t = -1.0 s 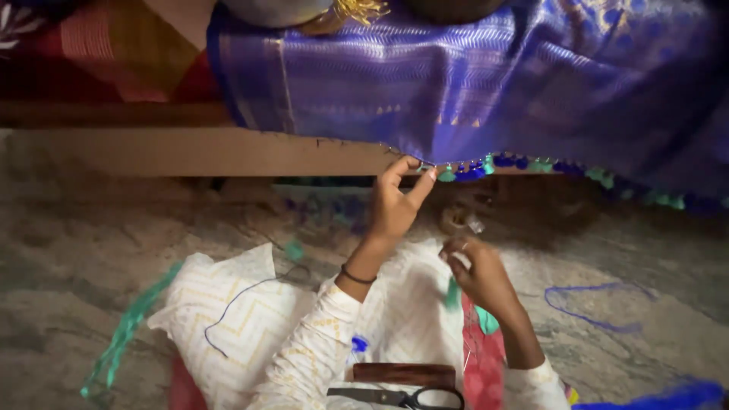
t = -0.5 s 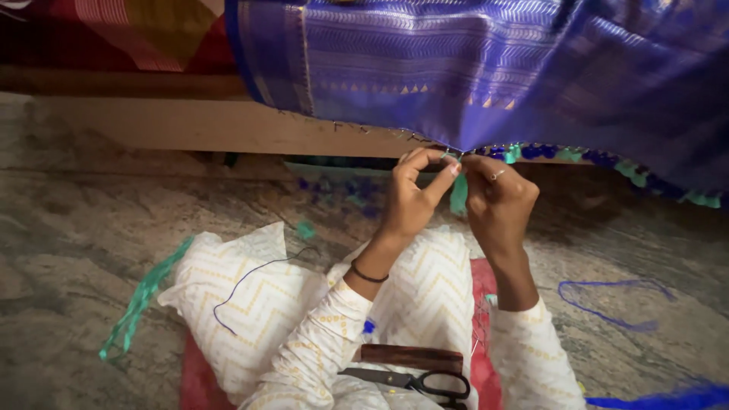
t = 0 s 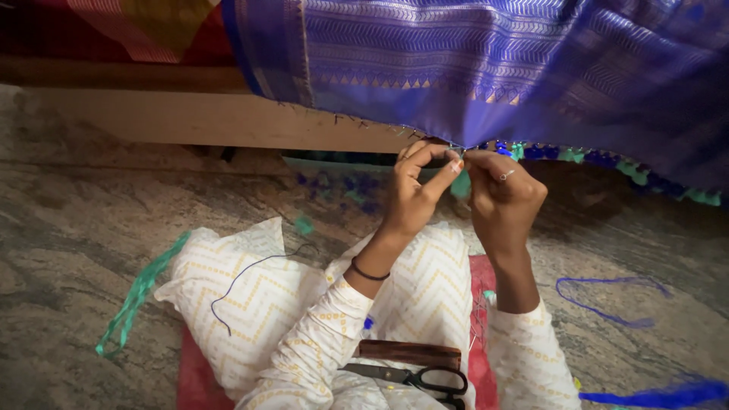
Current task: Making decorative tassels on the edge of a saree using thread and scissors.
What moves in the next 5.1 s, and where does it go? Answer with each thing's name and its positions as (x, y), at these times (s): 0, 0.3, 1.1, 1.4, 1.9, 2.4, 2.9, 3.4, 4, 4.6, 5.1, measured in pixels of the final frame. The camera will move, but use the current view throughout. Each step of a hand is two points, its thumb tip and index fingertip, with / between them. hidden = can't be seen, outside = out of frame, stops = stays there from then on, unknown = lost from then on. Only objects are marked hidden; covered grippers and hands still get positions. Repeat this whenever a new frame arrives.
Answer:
short green thread bundle: (460, 184) (465, 183) (458, 188) (459, 186) (459, 183) (442, 182) (460, 179) (461, 174) (459, 155) (466, 182) (474, 185)
purple silk saree: (490, 71) (487, 71) (487, 75) (486, 73) (489, 67) (492, 69) (492, 68) (494, 61) (504, 60) (500, 57) (498, 56)
left hand: (459, 163)/(454, 163) (460, 164)/(455, 164) (461, 166)/(456, 163) (459, 167)/(456, 163) (459, 165)/(456, 163) (457, 164)/(450, 156) (483, 178)/(489, 154) (464, 146)/(470, 152) (478, 143)/(486, 137) (470, 149)/(480, 156) (480, 146)/(493, 131)
right hand: (472, 159)/(471, 153) (471, 161)/(469, 154) (471, 161)/(469, 155) (472, 162)/(470, 156) (472, 159)/(470, 153) (473, 155)/(472, 152) (498, 170)/(498, 171) (494, 123)/(496, 121) (530, 109)/(529, 111) (501, 124)/(505, 127) (509, 124)/(518, 131)

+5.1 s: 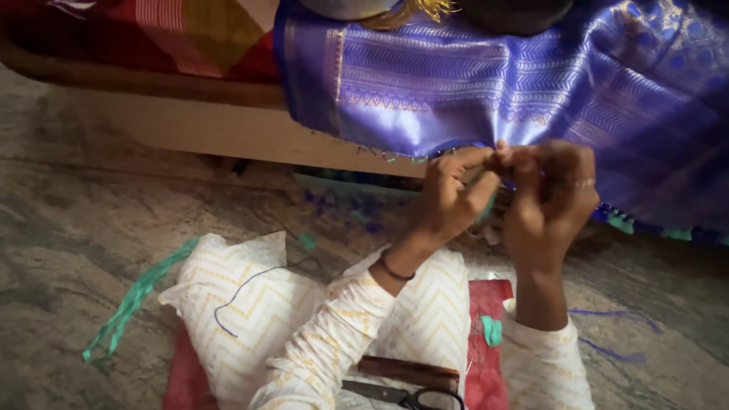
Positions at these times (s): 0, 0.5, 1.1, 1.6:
short green thread bundle: (486, 208) (483, 214) (491, 188) (497, 168)
right hand: (522, 155)/(531, 162) (527, 157)/(535, 163) (510, 152)/(511, 149) (555, 90)/(548, 99)

